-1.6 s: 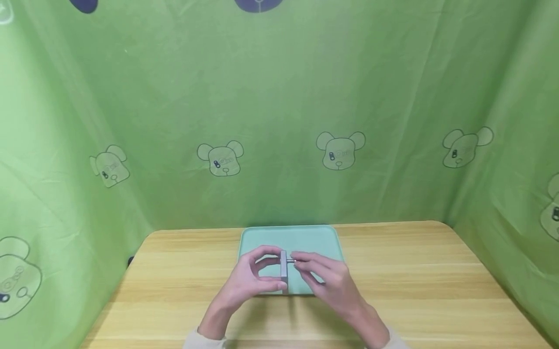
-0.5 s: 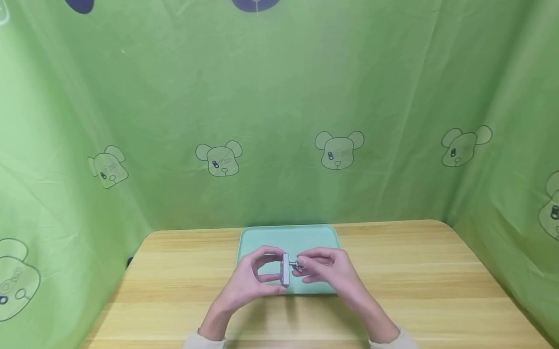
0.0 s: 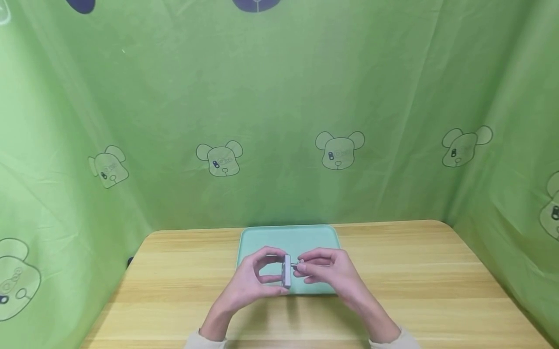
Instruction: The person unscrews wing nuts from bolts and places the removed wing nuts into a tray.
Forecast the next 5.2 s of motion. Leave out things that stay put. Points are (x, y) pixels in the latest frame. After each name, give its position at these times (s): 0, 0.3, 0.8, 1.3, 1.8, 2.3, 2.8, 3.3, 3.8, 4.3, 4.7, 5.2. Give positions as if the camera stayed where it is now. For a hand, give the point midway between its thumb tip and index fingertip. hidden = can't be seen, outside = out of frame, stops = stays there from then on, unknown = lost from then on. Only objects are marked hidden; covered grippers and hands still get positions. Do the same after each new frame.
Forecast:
right hand: (312, 261) (311, 262) (308, 264) (309, 263) (307, 257) (312, 255) (312, 261) (310, 261) (308, 263) (306, 263) (315, 249) (312, 257)

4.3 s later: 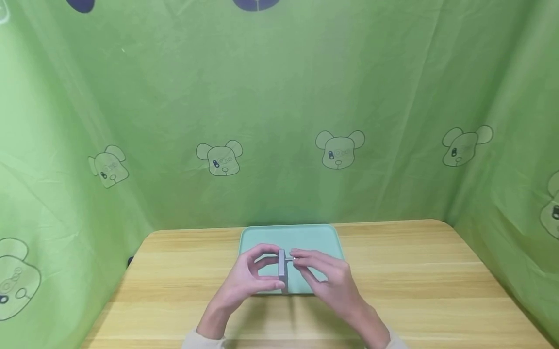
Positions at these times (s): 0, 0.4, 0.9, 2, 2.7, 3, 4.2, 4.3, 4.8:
right hand: (306, 263) (315, 248) (312, 257) (309, 263) stops

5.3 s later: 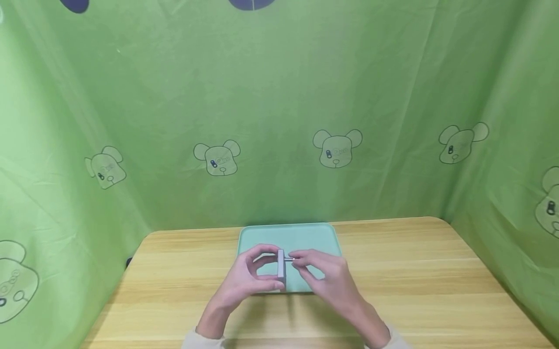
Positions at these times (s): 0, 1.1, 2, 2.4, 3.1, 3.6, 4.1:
right hand: (306, 264) (309, 252) (309, 260) (307, 261) (305, 264) (304, 262) (310, 250)

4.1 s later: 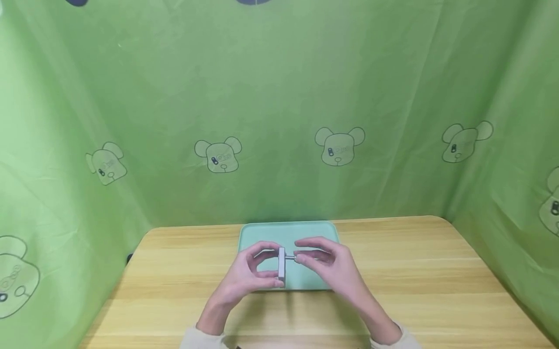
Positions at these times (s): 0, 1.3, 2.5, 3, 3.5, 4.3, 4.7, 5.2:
right hand: (311, 249) (309, 258) (306, 259) (314, 245) (311, 255) (309, 258) stops

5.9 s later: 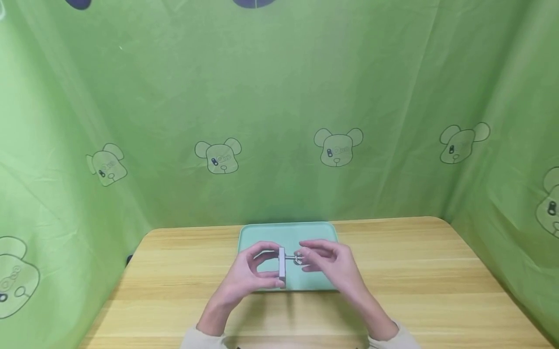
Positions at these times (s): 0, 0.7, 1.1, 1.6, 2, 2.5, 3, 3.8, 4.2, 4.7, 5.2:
right hand: (315, 246) (311, 257) (310, 257) (306, 259) (306, 261) (311, 253) (312, 250) (310, 258) (307, 258) (307, 261) (303, 261)

